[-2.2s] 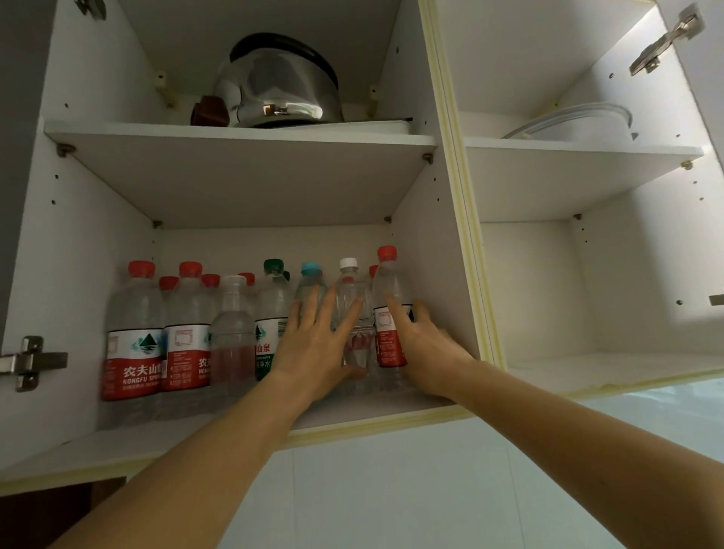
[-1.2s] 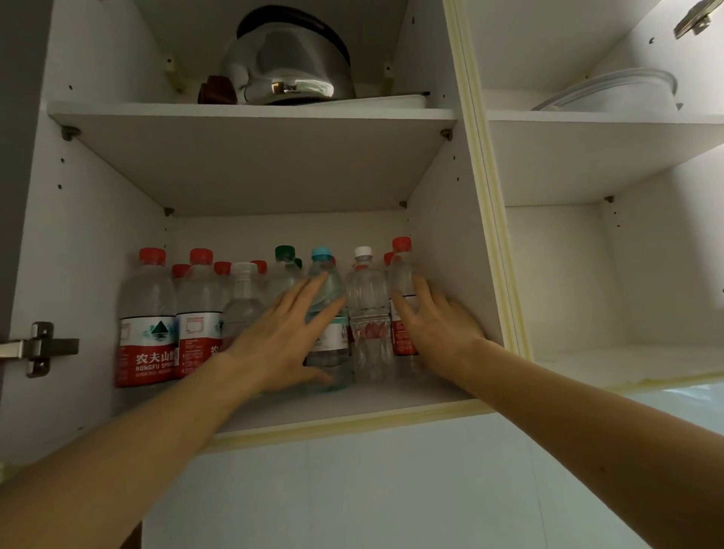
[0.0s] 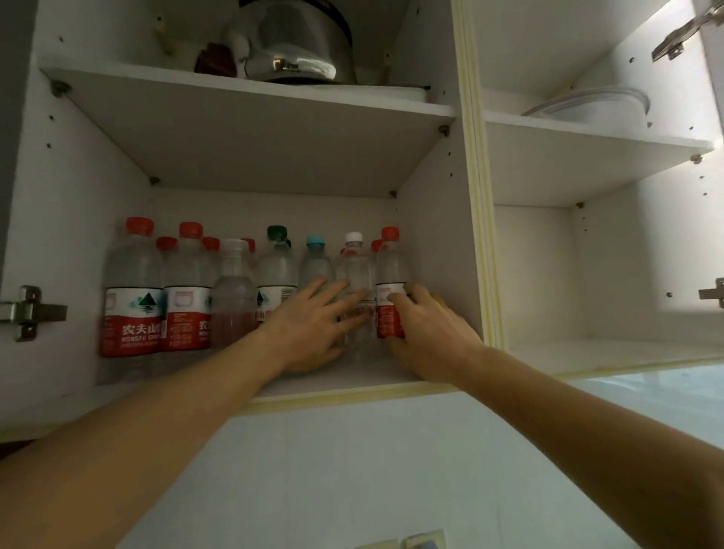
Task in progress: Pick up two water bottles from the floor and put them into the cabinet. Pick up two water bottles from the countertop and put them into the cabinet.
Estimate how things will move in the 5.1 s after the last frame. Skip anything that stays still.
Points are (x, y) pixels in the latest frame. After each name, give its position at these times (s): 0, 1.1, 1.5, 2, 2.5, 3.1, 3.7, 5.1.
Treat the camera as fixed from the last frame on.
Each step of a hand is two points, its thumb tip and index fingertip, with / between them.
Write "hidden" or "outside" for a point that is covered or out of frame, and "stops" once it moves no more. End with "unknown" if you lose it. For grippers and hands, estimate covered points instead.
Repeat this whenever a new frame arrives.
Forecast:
left hand: (353, 344)/(373, 305) outside outside outside outside outside outside outside/(676, 443)
right hand: (386, 335)/(390, 297) outside outside outside outside outside outside outside

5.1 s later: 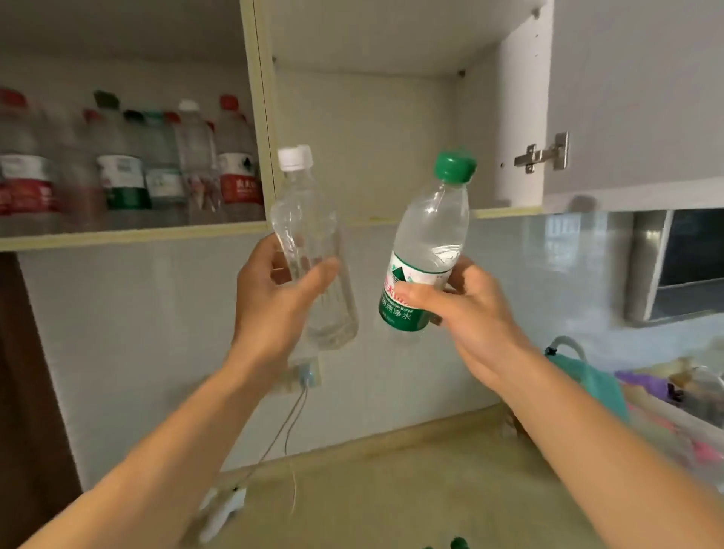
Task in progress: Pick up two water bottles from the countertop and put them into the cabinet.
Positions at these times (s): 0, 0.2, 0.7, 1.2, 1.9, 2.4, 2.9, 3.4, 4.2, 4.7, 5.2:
clear unlabeled bottle with white cap: (313, 251) (327, 162) (349, 121) (351, 154) (351, 155) (348, 146) stops
green-capped bottle with green label: (425, 247) (463, 146) (434, 128) (400, 149) (396, 149) (401, 153) stops
white-capped bottle with red and white label: outside outside outside outside outside outside outside outside (355, 539) (356, 503) (358, 510)
green-capped bottle with green label: outside outside outside outside outside outside outside outside (395, 519) (401, 494) (400, 503)
left hand: (333, 259)/(313, 241) (350, 163)/(327, 152) (370, 119)/(354, 109) (364, 146)/(353, 147) (365, 161)/(341, 141) (361, 227)/(361, 214) (356, 486)/(345, 479) outside (360, 521)/(330, 489) (364, 499)/(332, 481) (377, 525)/(338, 497)
right hand: (396, 291)/(408, 261) (424, 194)/(438, 175) (406, 141)/(418, 137) (381, 156)/(383, 155) (383, 172)/(394, 164) (402, 261)/(395, 252) (403, 464)/(395, 455) outside/(388, 547) (378, 472)/(377, 451) (389, 473)/(389, 454) (393, 515)/(396, 479)

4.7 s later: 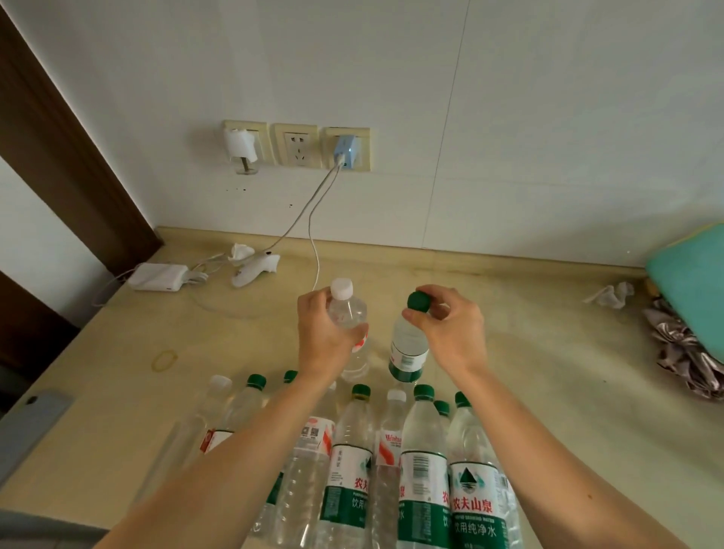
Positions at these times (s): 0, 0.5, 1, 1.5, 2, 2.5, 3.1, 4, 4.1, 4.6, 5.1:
white-capped bottle with red and white label: (348, 328) (355, 331) (358, 337) (301, 254) hidden hidden hidden hidden hidden hidden hidden
green-capped bottle with green label: (411, 338) (412, 338) (418, 328) (437, 290) hidden hidden hidden hidden hidden hidden hidden
left hand: (368, 323)/(337, 292) (377, 350)/(344, 308) (369, 369)/(359, 329) (359, 290)/(329, 229) unknown
right hand: (406, 310)/(416, 289) (396, 350)/(419, 314) (390, 352)/(416, 326) (391, 314)/(437, 282) unknown

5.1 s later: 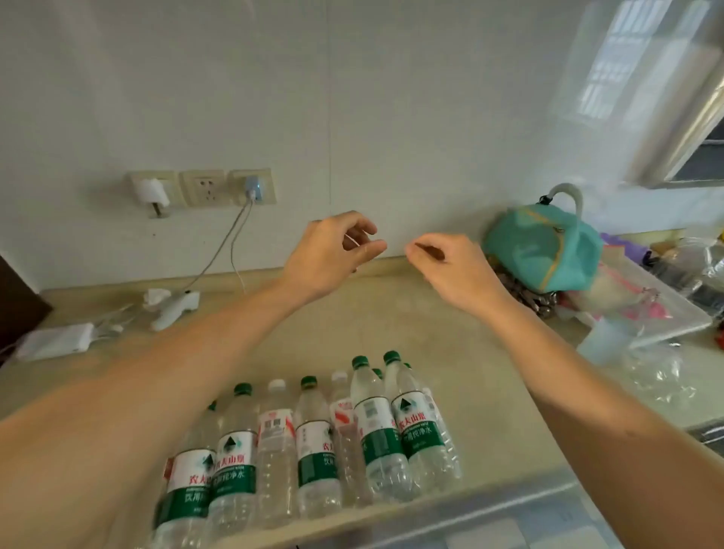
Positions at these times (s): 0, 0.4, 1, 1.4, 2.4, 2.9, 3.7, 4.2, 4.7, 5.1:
green-capped bottle with green label: (378, 429) (378, 429) (377, 414) (374, 353) (356, 310) (349, 318) (336, 144) hidden outside outside
green-capped bottle with green label: (415, 421) (415, 421) (418, 410) (417, 341) (396, 306) (391, 315) (444, 150) hidden outside outside
left hand: (383, 243)/(374, 235) (373, 364)/(351, 355) (383, 361)/(351, 350) (378, 323)/(354, 301) (367, 313)/(346, 296) (366, 340)/(342, 323) (359, 184)/(323, 154) outside outside outside
right hand: (407, 247)/(406, 261) (395, 356)/(397, 344) (386, 379)/(391, 362) (394, 328)/(396, 302) (374, 320)/(391, 290) (377, 348)/(387, 322) (394, 207)/(421, 176) outside outside outside

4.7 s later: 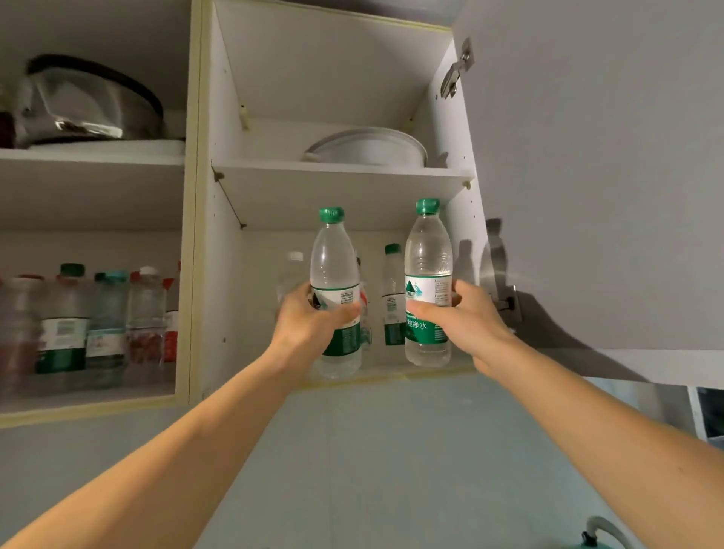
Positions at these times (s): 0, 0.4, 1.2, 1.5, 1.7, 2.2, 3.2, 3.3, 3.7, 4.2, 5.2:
green-capped bottle with green label: (336, 294) (345, 305) (370, 308) stops
green-capped bottle with green label: (428, 285) (412, 302) stops
left hand: (363, 305)/(346, 290) (364, 308)/(346, 305) (388, 312)/(370, 309) (390, 317)/(376, 310) (385, 314)/(360, 303) (350, 401)/(343, 393) outside outside outside outside outside
right hand: (406, 304)/(421, 286) (398, 315)/(408, 303) (399, 319)/(415, 313) (399, 319)/(415, 314) (401, 318)/(419, 308) (401, 410)/(400, 395) outside outside outside outside outside

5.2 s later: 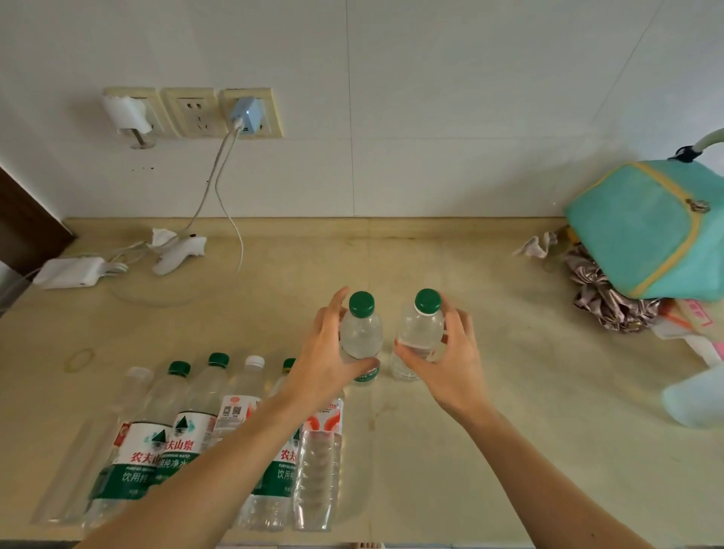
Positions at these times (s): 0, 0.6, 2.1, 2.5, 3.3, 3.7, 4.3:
left hand: (382, 359)/(346, 288) (380, 358)/(354, 316) unknown
right hand: (395, 348)/(430, 296) (393, 364)/(419, 330) unknown

